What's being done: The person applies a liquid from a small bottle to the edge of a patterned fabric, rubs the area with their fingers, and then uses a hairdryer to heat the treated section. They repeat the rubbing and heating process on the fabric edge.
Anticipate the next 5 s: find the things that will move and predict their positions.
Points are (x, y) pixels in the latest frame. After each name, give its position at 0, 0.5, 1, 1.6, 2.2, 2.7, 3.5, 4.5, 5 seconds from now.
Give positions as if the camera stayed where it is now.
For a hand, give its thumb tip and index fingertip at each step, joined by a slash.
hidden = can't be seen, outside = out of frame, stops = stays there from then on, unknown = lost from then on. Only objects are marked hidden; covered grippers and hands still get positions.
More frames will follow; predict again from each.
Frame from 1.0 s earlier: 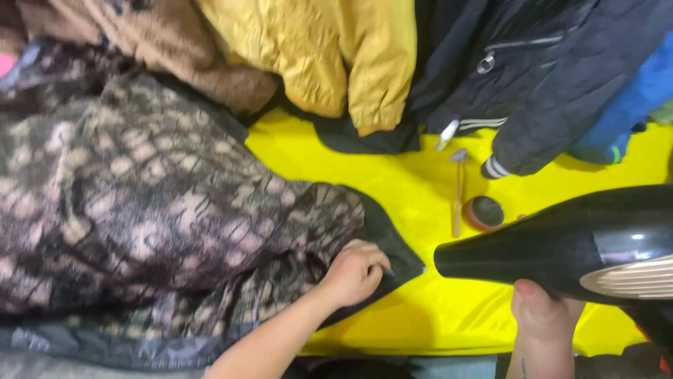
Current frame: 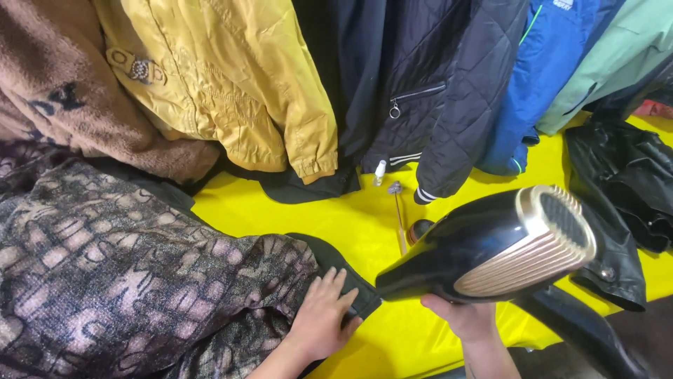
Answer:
black and gold hairdryer: (500, 251) (519, 244) (502, 247) (496, 257) (393, 216) (428, 194) (446, 200) (608, 191) (563, 196)
left hand: (357, 317)/(356, 292) (377, 341)/(377, 290) (368, 310)/(352, 322) (370, 317)/(364, 285) (369, 308)/(356, 281) (380, 274)/(365, 242) (396, 273)/(377, 239) (370, 309)/(364, 273) (369, 320)/(376, 306)
right hand: (427, 296)/(446, 250) (445, 291)/(462, 242) (440, 293)/(464, 236) (429, 290)/(450, 237) (364, 296)/(368, 264) (500, 299)/(542, 270) (478, 221)/(513, 204) (638, 213)/(640, 221) (566, 212)/(569, 223)

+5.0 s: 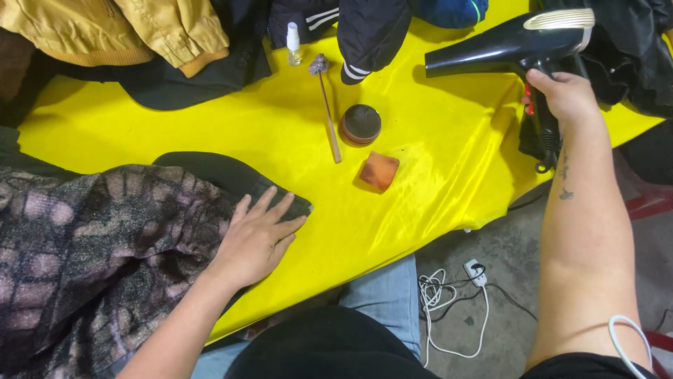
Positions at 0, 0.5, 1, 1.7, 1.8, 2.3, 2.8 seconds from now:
black and gold hairdryer: (531, 44) (493, 51) (485, 49) (373, 87) (373, 87) hidden hidden
dark jacket with patterned lining: (63, 263) (63, 263) (63, 263) (63, 263) (63, 263) (41, 292) (56, 283)
left hand: (298, 238)/(307, 219) (291, 230)/(294, 223) (290, 229)/(294, 223) (298, 237)/(291, 204) (298, 246)/(287, 206) outside/(101, 339) outside
right hand: (527, 71)/(528, 84) (500, 84)/(512, 85) (501, 79)/(524, 73) (437, 107)/(455, 75) (389, 150)/(390, 129) (255, 278)/(237, 229) (307, 190)/(279, 166)

